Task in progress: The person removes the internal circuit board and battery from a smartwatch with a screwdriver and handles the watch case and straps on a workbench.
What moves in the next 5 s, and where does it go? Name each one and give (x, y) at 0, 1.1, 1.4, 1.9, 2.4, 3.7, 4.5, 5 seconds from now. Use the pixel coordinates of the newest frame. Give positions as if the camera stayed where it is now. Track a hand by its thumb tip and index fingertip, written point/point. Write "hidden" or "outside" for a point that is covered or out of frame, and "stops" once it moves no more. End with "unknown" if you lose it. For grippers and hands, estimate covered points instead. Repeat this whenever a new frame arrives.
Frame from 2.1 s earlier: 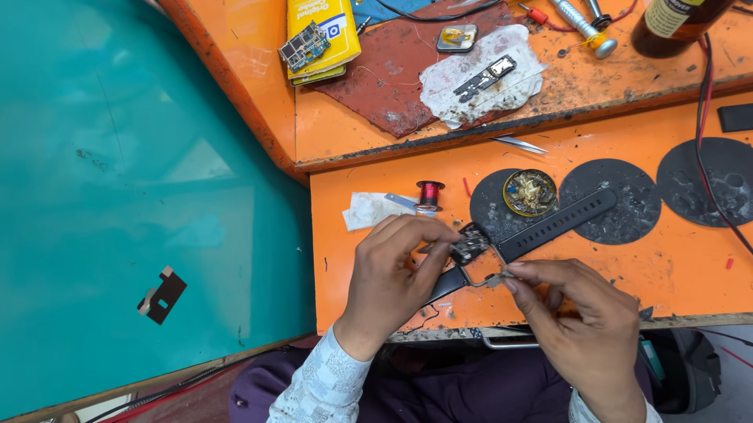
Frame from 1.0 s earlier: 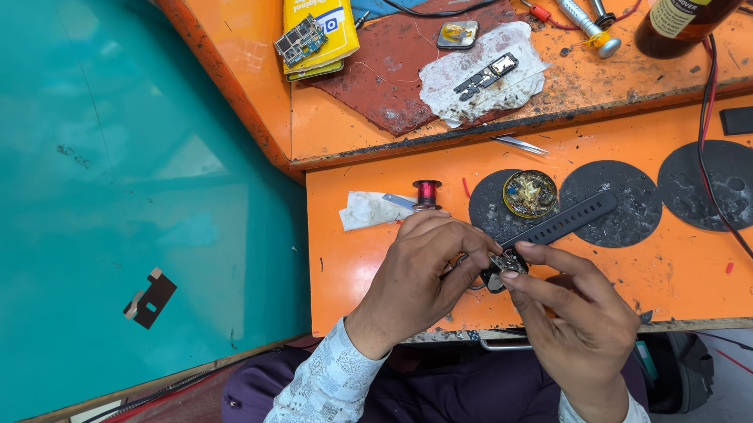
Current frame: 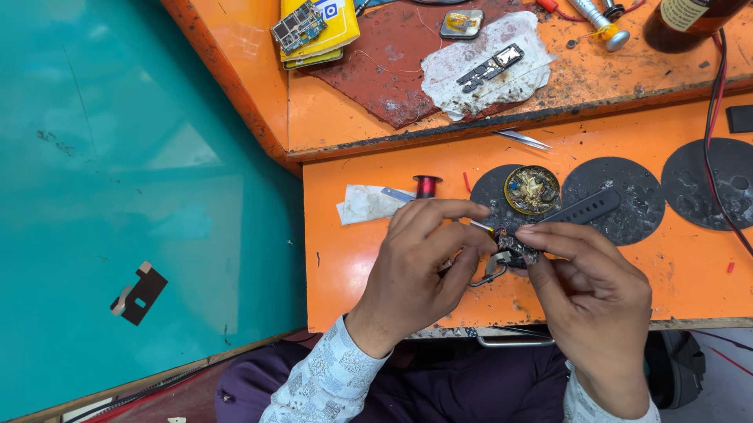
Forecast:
smartwatch circuit board with battery and black back cover: (513, 248) (505, 242) (511, 241) (522, 237) (523, 236) (514, 241) (497, 252) (500, 255)
small spool of red wire: (426, 188) (426, 188) (426, 188) (426, 188) (426, 188) (426, 188) (442, 229) (442, 231)
left hand: (476, 247)/(482, 247) (478, 281)/(470, 266) (511, 348)/(509, 315) (513, 338)/(488, 327) (430, 110)/(401, 116) (471, 266)/(468, 254) (465, 273)/(464, 262) (485, 274)/(477, 266)
right hand: (532, 258)/(529, 235) (524, 254)/(528, 230) (528, 251)/(537, 231) (538, 247)/(546, 228) (539, 246)/(547, 226) (529, 254)/(538, 233) (513, 263)/(517, 244) (508, 267)/(510, 246)

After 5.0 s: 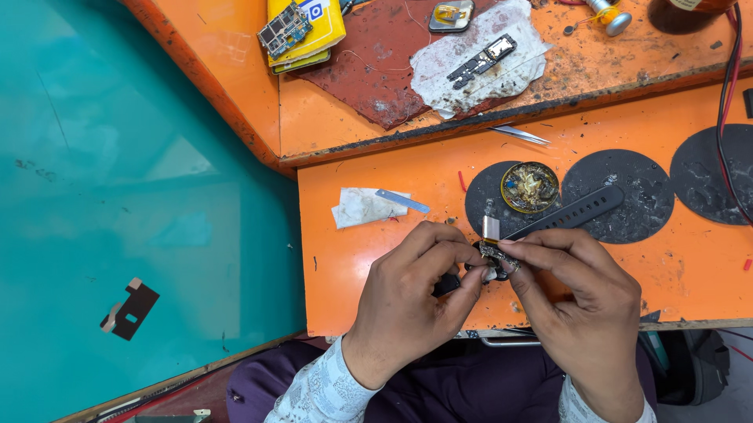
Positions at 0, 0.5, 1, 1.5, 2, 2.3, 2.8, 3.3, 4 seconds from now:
left hand: (481, 274)/(473, 266) (472, 273)/(469, 249) (471, 273)/(476, 258) (468, 269)/(476, 255) (460, 264)/(470, 250) (462, 268)/(472, 258) (473, 283)/(474, 274) (478, 278)/(479, 266) (484, 294)/(487, 282)
right hand: (509, 265)/(508, 244) (514, 266)/(516, 245) (524, 270)/(529, 263) (504, 280)/(520, 255) (513, 276)/(522, 263) (510, 273)/(520, 260) (513, 269)/(522, 257) (511, 279)/(526, 274) (513, 281)/(515, 265)

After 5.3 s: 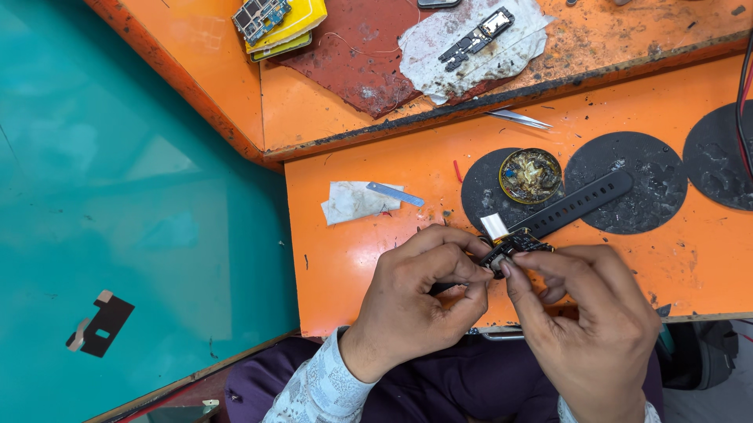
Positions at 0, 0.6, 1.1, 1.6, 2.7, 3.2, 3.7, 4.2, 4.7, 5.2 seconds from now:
smartwatch circuit board with battery and black back cover: (513, 246) (510, 254) (508, 255) (506, 259) (502, 258) (498, 260) stops
left hand: (482, 283)/(475, 281) (484, 284)/(476, 283) (485, 283)/(472, 282) (497, 291)/(477, 243) (486, 277)/(485, 251) (483, 277)/(484, 249) (481, 278)/(481, 255) (480, 273)/(478, 246) stops
right hand: (512, 272)/(529, 258) (509, 270)/(525, 232) (509, 271)/(519, 238) (511, 273)/(527, 237) (503, 276)/(529, 244) (504, 284)/(513, 249) (503, 284)/(514, 251) (523, 287)/(526, 245) (515, 272)/(519, 247) (499, 279)/(510, 246)

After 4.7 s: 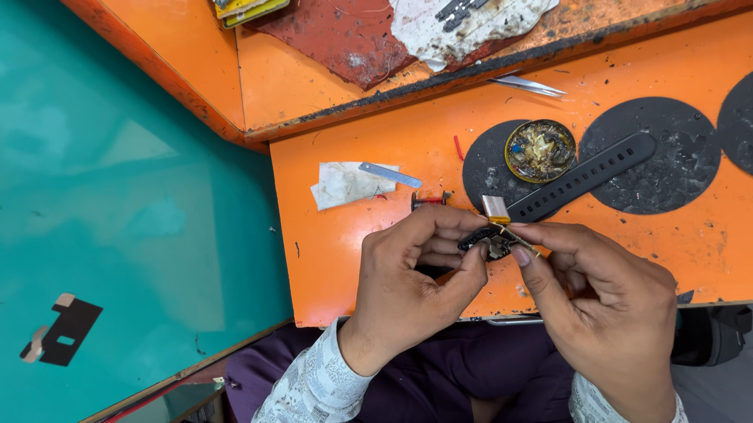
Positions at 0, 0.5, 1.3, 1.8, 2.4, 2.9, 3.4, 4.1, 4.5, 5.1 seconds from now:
left hand: (481, 252)/(477, 222) (481, 253)/(475, 226) (485, 259)/(478, 231) (480, 257)/(475, 232) (479, 259)/(472, 240) (475, 255)/(469, 233) (467, 247)/(468, 218) (472, 247)/(470, 208) (474, 248)/(472, 215) (473, 250)/(471, 215)
right hand: (521, 252)/(526, 224) (503, 260)/(516, 223) (506, 251)/(514, 219) (502, 260)/(513, 226) (499, 260)/(510, 231) (514, 260)/(515, 226) (517, 245)/(523, 217) (514, 245)/(516, 215) (511, 246)/(516, 216) (501, 257)/(524, 229)

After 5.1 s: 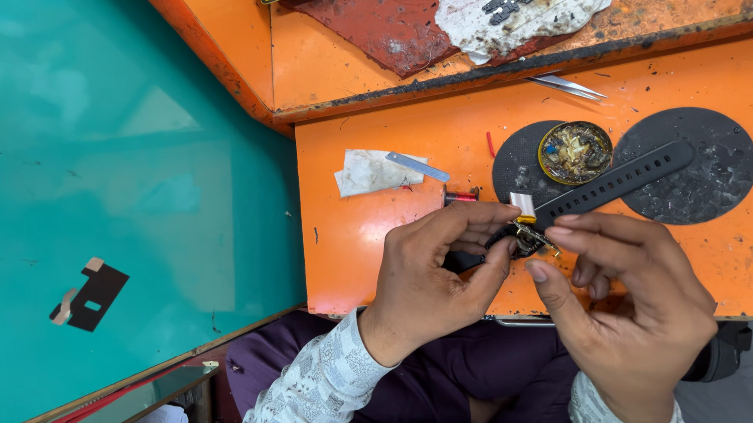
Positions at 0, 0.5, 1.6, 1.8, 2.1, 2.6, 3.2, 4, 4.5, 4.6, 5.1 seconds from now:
smartwatch circuit board with battery and black back cover: (527, 234) (526, 243) (540, 244) (541, 237) (532, 233) (538, 233) stops
small spool of red wire: (461, 197) (461, 197) (461, 197) (461, 197) (461, 197) (461, 197) (461, 197) (461, 197) (461, 197) (461, 197) (453, 214)
left hand: (507, 247)/(509, 210) (507, 248)/(509, 206) (519, 249)/(522, 208) (521, 248)/(523, 209) (498, 225)/(509, 201) (508, 216)/(538, 188) (490, 236)/(492, 214) (510, 255)/(503, 232) (515, 260)/(515, 233) (519, 263)/(518, 234) (510, 249)/(512, 211)
right hand: (535, 255)/(564, 229) (540, 263)/(558, 254) (544, 259)/(556, 231) (551, 251)/(567, 230) (557, 244)/(573, 228) (564, 237)/(580, 226) (563, 230)/(579, 219) (565, 229)/(585, 209) (565, 226)/(584, 209) (563, 228)/(582, 207) (533, 255)/(569, 238)

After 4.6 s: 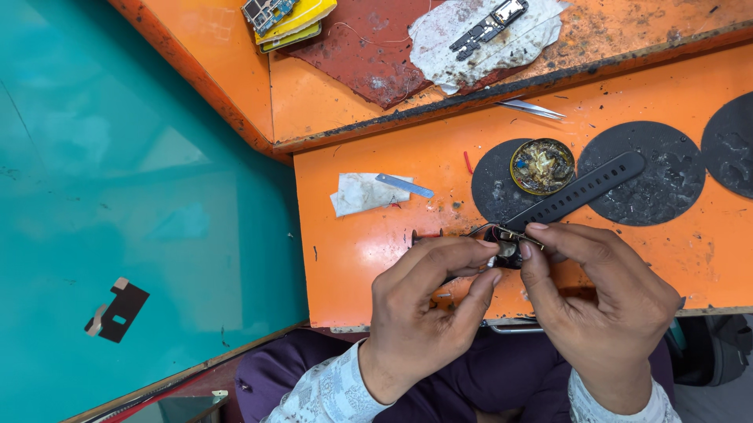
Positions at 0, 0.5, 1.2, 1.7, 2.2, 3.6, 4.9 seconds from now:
small spool of red wire: (427, 237) (421, 234) (411, 235) (414, 231) stops
left hand: (491, 276)/(486, 249) (481, 264)/(477, 230) (495, 279)/(483, 263) (495, 282)/(483, 261) (498, 282)/(483, 264) (490, 269)/(484, 222) (489, 267)/(489, 231)
right hand: (529, 242)/(540, 223) (508, 269)/(536, 252) (512, 283)/(525, 245) (518, 280)/(527, 250) (521, 273)/(561, 240) (519, 278)/(535, 231) (519, 272)/(520, 232)

